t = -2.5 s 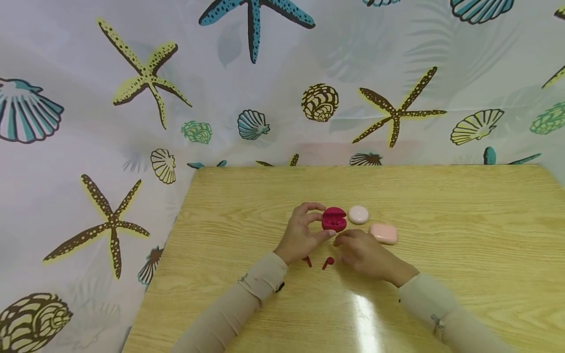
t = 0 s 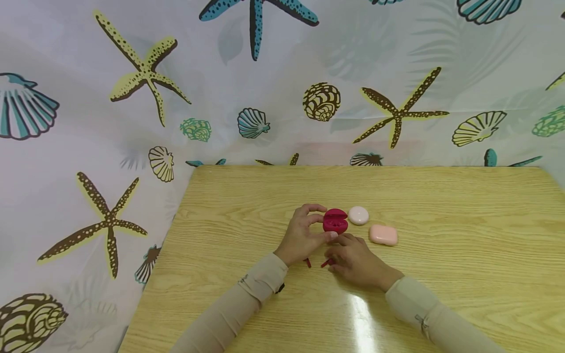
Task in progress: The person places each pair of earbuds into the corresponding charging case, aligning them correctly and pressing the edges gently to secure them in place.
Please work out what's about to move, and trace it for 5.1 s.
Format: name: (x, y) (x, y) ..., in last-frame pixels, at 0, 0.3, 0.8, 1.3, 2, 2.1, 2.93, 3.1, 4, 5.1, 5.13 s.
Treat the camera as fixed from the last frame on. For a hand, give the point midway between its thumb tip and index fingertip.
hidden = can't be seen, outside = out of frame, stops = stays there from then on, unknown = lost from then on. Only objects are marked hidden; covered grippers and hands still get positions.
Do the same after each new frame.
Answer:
red earbud: (328, 263) (328, 262) (337, 254) (358, 225) (349, 219) (348, 220) (342, 222) (343, 223) (344, 220) hidden hidden
right hand: (327, 259) (328, 259) (338, 249) (356, 222) (351, 213) (350, 214) (344, 221) (344, 223) (349, 223) (302, 251) (302, 251)

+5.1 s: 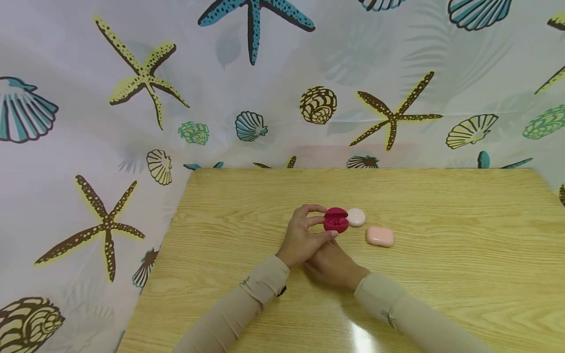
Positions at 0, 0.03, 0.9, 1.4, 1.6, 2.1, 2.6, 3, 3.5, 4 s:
red earbud: hidden hidden hidden hidden hidden (348, 220) (357, 206) (343, 204) (327, 213) (326, 214)
right hand: (300, 252) (300, 252) (302, 250) (316, 247) (325, 237) (346, 221) (355, 208) (342, 204) (325, 213) (325, 215)

